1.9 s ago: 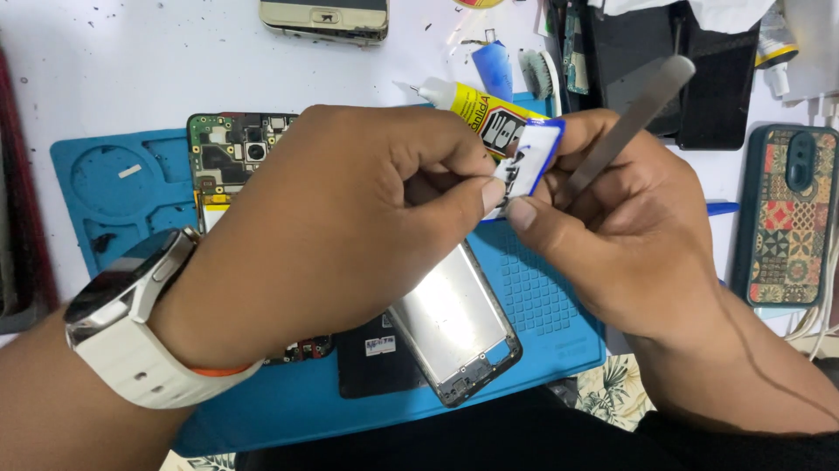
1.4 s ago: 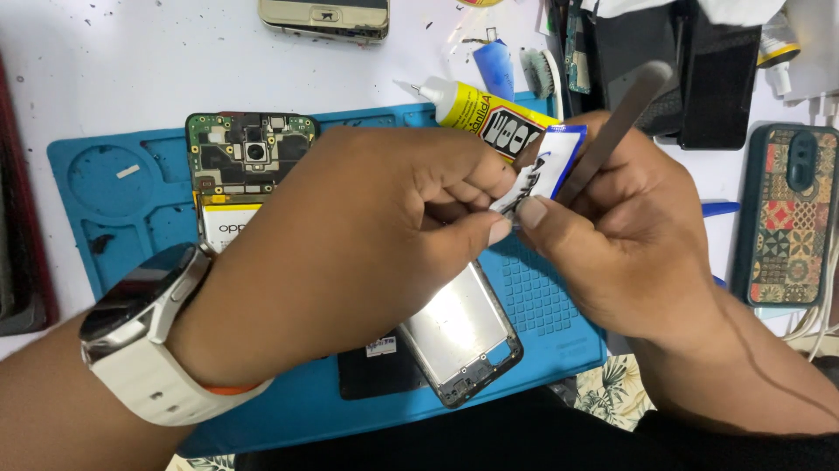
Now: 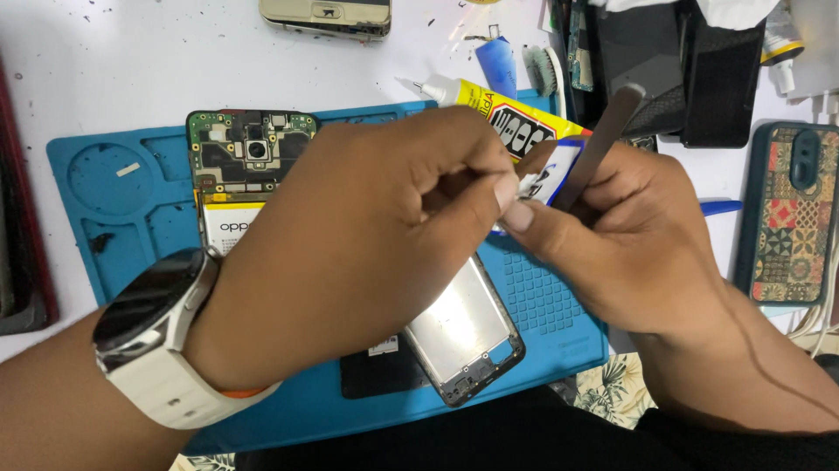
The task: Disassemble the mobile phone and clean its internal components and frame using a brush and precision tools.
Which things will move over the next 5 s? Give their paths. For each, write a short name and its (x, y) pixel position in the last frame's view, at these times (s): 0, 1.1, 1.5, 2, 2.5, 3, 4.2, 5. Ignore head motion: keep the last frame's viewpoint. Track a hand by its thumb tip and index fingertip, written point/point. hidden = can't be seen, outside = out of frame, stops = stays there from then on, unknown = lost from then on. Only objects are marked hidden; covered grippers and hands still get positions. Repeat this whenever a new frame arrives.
metal tweezers: (594, 152) (584, 150) (551, 206) (570, 197) (564, 187) (526, 215) (537, 183) (628, 136)
small white and blue KAPRO packet: (547, 177) (540, 185) (516, 213) (515, 206) (514, 199) stops
black phone midframe with silver plate: (448, 306) (448, 306) (448, 306) (448, 306) (448, 306) (448, 306) (440, 290) (518, 294)
tiny phone side button: hidden hidden hidden hidden (500, 209) (467, 184) hidden hidden
left hand: (494, 186)/(465, 219) (478, 189)/(491, 222) (472, 180)/(482, 185) (483, 198)/(479, 216) (489, 223)/(489, 189) (441, 190)/(474, 146) (413, 178)/(448, 151) (451, 195)/(510, 202)
right hand: (512, 208)/(508, 189) (503, 211)/(507, 215) (529, 242)/(525, 167) (493, 209)/(510, 213) (512, 213)/(515, 226) (505, 232)/(510, 224) (511, 208)/(511, 189) (613, 180)/(559, 188)

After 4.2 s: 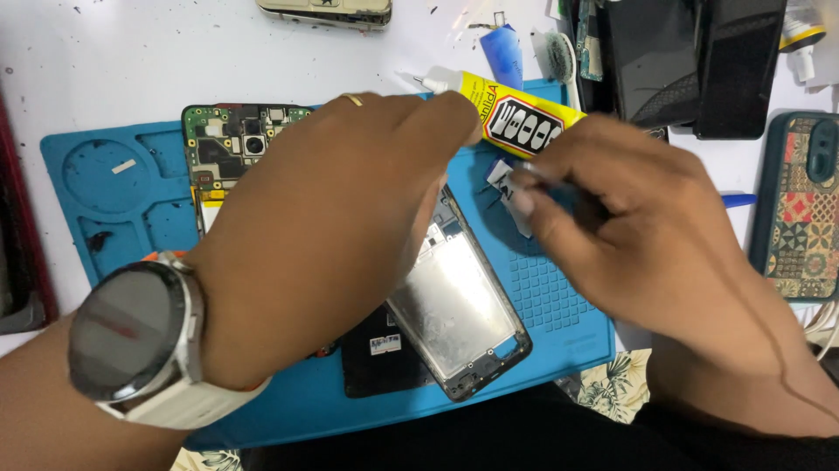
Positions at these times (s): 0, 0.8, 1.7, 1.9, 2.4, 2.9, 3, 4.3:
metal tweezers: (544, 177) (641, 127) (735, 152) (739, 149) (733, 156) (686, 114) (623, 123) (705, 190)
black phone midframe with silver plate: (443, 288) (524, 293) (534, 276) (533, 271) (527, 266) (401, 225) (396, 231) (448, 298)
left hand: (415, 172)/(452, 144) (454, 190)/(516, 196) (475, 196)/(522, 198) (492, 207)/(532, 203) (493, 211)/(532, 202) (380, 163)/(411, 181) (367, 168)/(404, 191) (413, 203)/(461, 231)
right hand: (516, 202)/(517, 183) (624, 173)/(567, 181) (820, 139)/(689, 115) (823, 162)/(699, 119) (817, 135)/(697, 126) (610, 126)/(598, 109) (571, 152)/(566, 132) (586, 226)/(552, 209)

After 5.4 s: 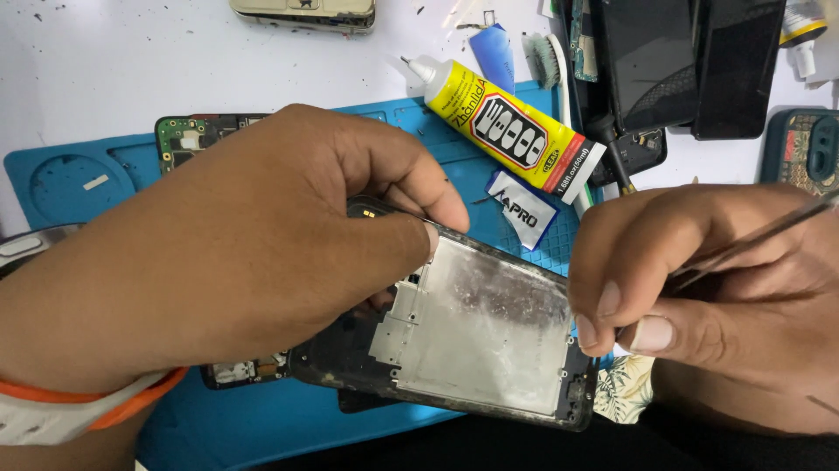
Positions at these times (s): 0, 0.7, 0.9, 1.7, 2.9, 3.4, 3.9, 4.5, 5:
metal tweezers: (747, 246) (640, 264) (661, 249) hidden (539, 250) (529, 261) (700, 206) (606, 244) (582, 227)
black phone midframe with silver plate: (448, 321) (522, 311) (521, 311) (522, 309) (517, 308) (513, 305) (514, 293) (520, 302) (522, 300)
left hand: (415, 227)/(464, 252) (461, 245)/(499, 231) (465, 246)/(500, 232) (477, 252)/(509, 243) (465, 244)/(506, 225) (471, 242)/(501, 228) (457, 231)/(496, 214) (465, 245)/(500, 220) (469, 242)/(497, 200)
right hand: (622, 328)/(612, 312) (534, 236)/(531, 219) (538, 234)/(535, 219) (528, 227)/(528, 222) (527, 246)/(520, 224) (536, 264)/(534, 235) (597, 216)/(568, 204) (528, 221)/(526, 213) (541, 201)/(533, 205)

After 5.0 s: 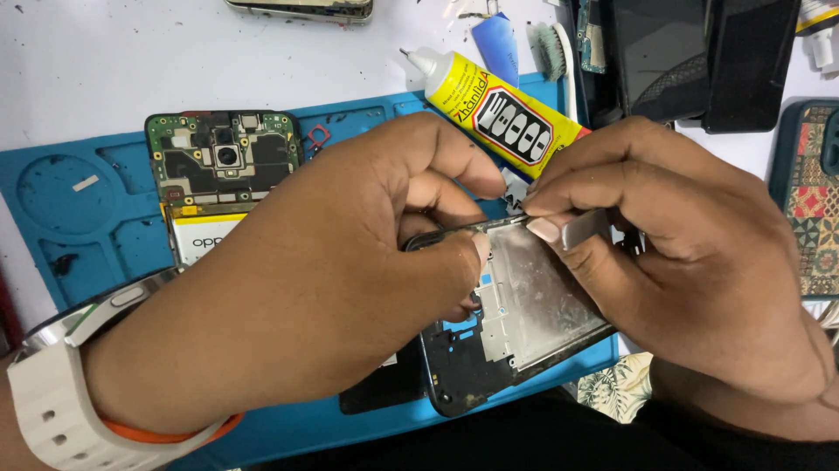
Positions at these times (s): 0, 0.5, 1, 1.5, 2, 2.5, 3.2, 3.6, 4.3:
metal tweezers: (590, 229) (596, 240) (625, 264) (582, 287) (580, 280) (606, 233) (587, 261) (558, 287) (578, 293)
black phone midframe with silver plate: (527, 305) (525, 302) (526, 302) (519, 300) (518, 295) (528, 305) (539, 319) (538, 329) (539, 335)
left hand: (473, 245)/(502, 201) (473, 243)/(501, 189) (475, 244)/(504, 194) (483, 242)/(503, 193) (477, 264)/(513, 205) (481, 252)/(509, 187) (485, 254)/(507, 202) (490, 260)/(513, 204) (493, 268)/(511, 197)
right hand: (547, 203)/(539, 206) (558, 205)/(557, 214) (540, 235)/(571, 195) (546, 234)/(584, 186) (527, 232)/(576, 182) (533, 227)/(581, 159) (538, 229)/(544, 209) (556, 247)/(529, 243) (541, 258)/(535, 263)

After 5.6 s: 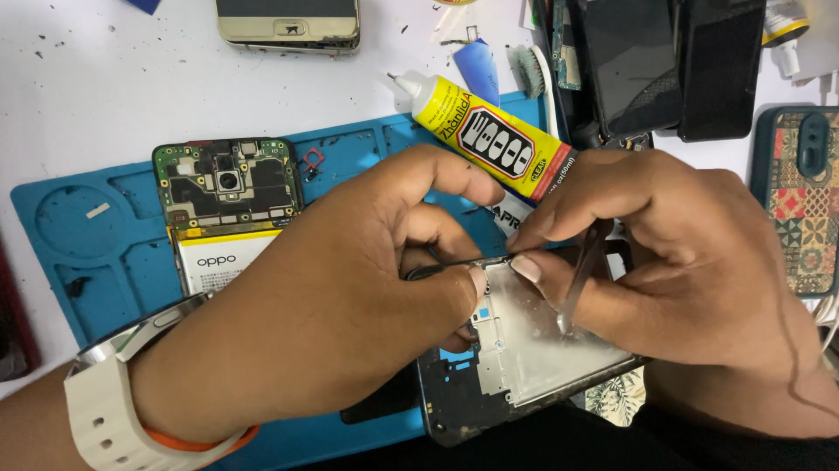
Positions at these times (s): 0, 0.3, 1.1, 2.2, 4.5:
metal tweezers: (583, 268) (572, 273) (578, 288) (596, 268) (662, 243)
black phone midframe with silver plate: (527, 338) (505, 330) stops
left hand: (477, 274)/(500, 204) (478, 276)/(504, 236) (480, 276)/(463, 301) (476, 271)/(508, 278) (461, 259)/(497, 263)
right hand: (521, 266)/(552, 228) (518, 263)/(551, 220) (517, 276)/(558, 230) (542, 271)/(548, 221) (596, 259)/(605, 251)

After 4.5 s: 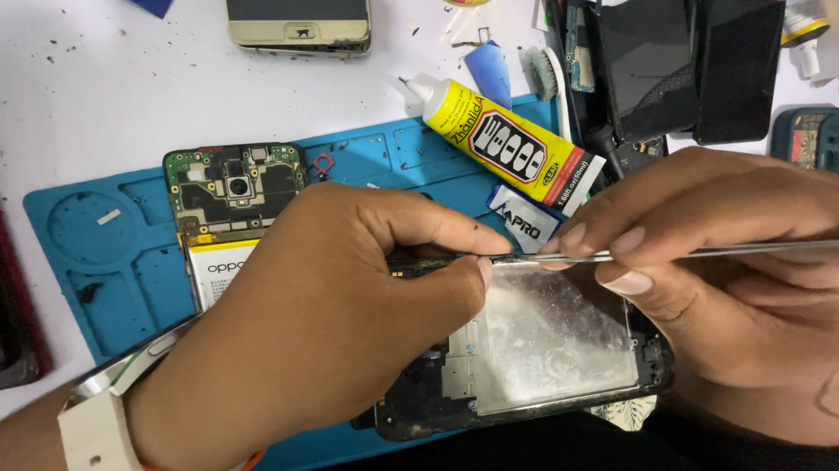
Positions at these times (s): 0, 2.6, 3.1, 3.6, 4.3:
metal tweezers: (682, 251) hidden hidden (625, 287) (688, 276)
black phone midframe with silver plate: (519, 340) (499, 334) (500, 338) (506, 337) (513, 329)
left hand: (475, 266)/(510, 268) (481, 277)/(490, 276) (477, 272)/(493, 273) stops

